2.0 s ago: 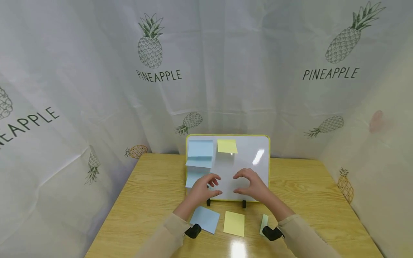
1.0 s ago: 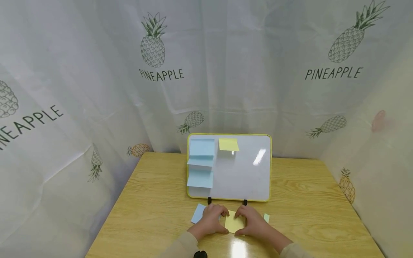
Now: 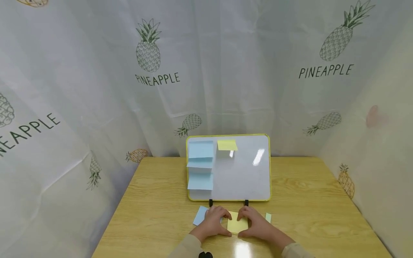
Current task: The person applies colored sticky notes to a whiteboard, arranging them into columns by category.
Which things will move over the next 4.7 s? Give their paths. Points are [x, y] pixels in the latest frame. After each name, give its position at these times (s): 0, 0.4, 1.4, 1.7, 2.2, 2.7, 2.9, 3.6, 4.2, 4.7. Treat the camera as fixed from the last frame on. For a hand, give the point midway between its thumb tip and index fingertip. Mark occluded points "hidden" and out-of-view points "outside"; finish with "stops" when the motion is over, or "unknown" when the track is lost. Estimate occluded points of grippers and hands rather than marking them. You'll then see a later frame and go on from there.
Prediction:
yellow sticky note: hidden [237, 220] [236, 215] [236, 213] [237, 209] [236, 207] [237, 205] [238, 201] [240, 194] [238, 189]
left hand: [234, 232] [233, 227] [231, 226] [231, 225] [231, 220] [233, 225] [233, 226] [233, 225] [234, 224] [231, 206]
right hand: [239, 232] [239, 226] [244, 218] [243, 216] [243, 212] [243, 208] [244, 206] [246, 201] [249, 196] [248, 189]

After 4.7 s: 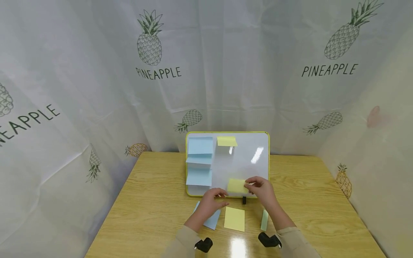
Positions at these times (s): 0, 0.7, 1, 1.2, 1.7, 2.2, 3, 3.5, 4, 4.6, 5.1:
yellow sticky note: [237, 186] [231, 171] [230, 168] [229, 166] [228, 163] stops
left hand: [230, 203] [227, 177] [227, 172] [227, 170] [226, 169] [226, 169] [225, 169] [224, 170] [224, 169] [223, 169] [220, 170]
right hand: [247, 186] [245, 175] [242, 172] [241, 170] [238, 167] [238, 167] [236, 166] [236, 164] [236, 160] [232, 159] [227, 159]

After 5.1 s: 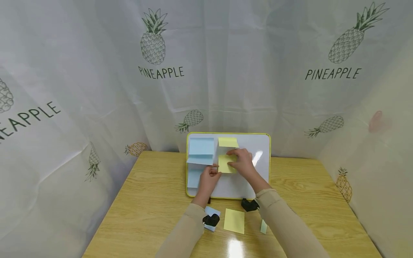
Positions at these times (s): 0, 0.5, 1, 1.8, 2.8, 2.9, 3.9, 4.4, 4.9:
left hand: [221, 171] [216, 174] [212, 176] [215, 180] [227, 209] [229, 213] [232, 227] [230, 224] [231, 224]
right hand: [229, 160] [225, 160] [221, 160] [224, 175] [234, 213] [235, 218] [237, 231] [239, 227] [243, 224]

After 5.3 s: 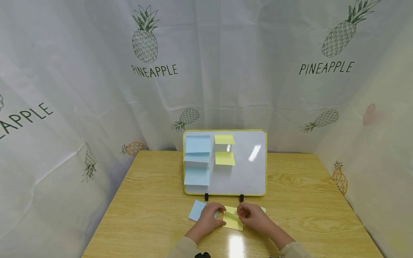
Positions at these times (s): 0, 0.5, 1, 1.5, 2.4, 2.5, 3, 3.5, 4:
yellow sticky note: [232, 212] [233, 212] [235, 209] [236, 206] [238, 203] [238, 203] [239, 202] [241, 199] [241, 195]
right hand: [240, 220] [242, 220] [240, 215] [242, 210] [245, 205] [245, 205] [247, 203] [248, 201] [249, 199]

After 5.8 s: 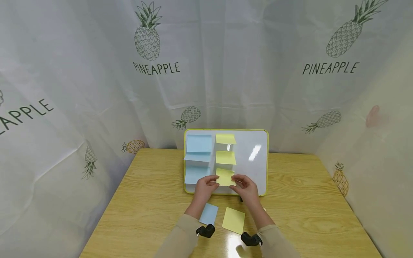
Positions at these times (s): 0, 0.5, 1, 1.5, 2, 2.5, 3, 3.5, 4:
left hand: [221, 183] [220, 183] [220, 183] [219, 182] [219, 183] [219, 183] [217, 183] [214, 185] [212, 187]
right hand: [233, 184] [232, 183] [231, 183] [232, 180] [233, 177] [229, 176] [224, 176] [220, 175] [217, 176]

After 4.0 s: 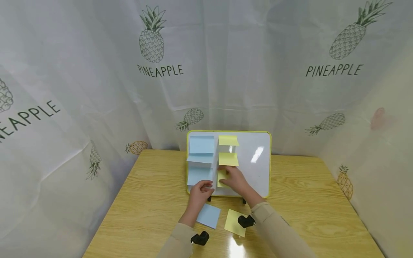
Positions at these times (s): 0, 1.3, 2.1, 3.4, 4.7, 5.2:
narrow green sticky note pad: hidden [266, 221] [265, 221] [256, 227] stops
narrow green sticky note: hidden hidden hidden [258, 223] [259, 216] [259, 212]
left hand: [215, 188] [244, 213] [255, 230] [255, 232] [259, 231] [259, 231]
right hand: [220, 178] [257, 217] [266, 225] [258, 227] [265, 222] [261, 217]

